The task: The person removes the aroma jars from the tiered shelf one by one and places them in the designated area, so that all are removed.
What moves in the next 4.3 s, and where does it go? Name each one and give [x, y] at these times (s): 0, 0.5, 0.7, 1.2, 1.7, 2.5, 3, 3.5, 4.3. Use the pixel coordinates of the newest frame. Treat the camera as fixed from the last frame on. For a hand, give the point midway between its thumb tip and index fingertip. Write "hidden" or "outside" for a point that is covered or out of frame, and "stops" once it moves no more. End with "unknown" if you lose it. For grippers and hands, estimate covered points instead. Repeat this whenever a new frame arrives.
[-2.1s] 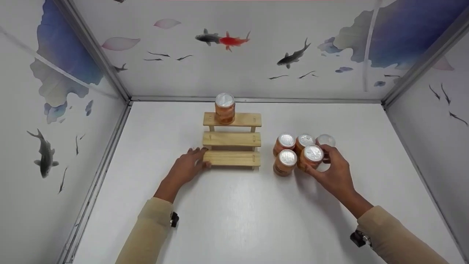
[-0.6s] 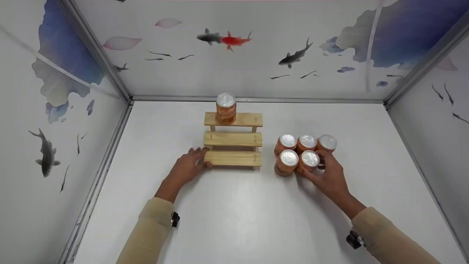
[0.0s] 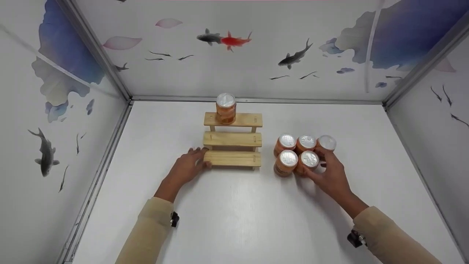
right hand: [311, 159] [311, 154] [309, 150] [297, 138] [282, 127] [256, 118] [246, 116] [239, 114] [231, 108]

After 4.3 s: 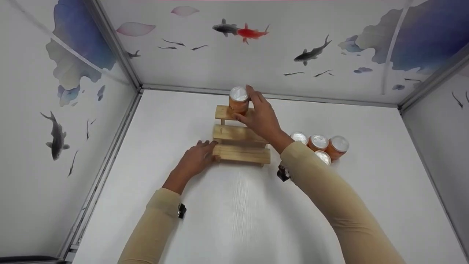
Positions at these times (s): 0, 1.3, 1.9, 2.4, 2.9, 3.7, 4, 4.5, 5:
orange aroma jar with silver lid: [238, 101] [243, 100] [251, 101] [259, 104] [271, 106] [289, 118] [296, 121] [309, 126] [321, 133]
right hand: [244, 103] [247, 99] [255, 101] [262, 102] [274, 106] [292, 117] [299, 120] [311, 126] [324, 132]

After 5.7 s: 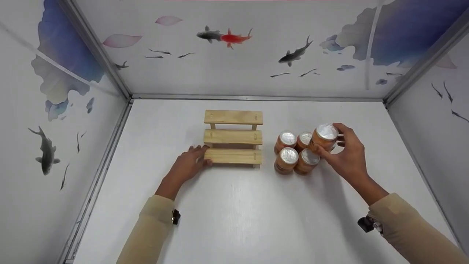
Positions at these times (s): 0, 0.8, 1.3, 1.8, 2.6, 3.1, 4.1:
orange aroma jar with silver lid: [323, 139] [333, 146] [336, 149] [335, 154] [331, 160] stops
right hand: [327, 137] [336, 144] [339, 148] [337, 152] [332, 159] [329, 161] [328, 161]

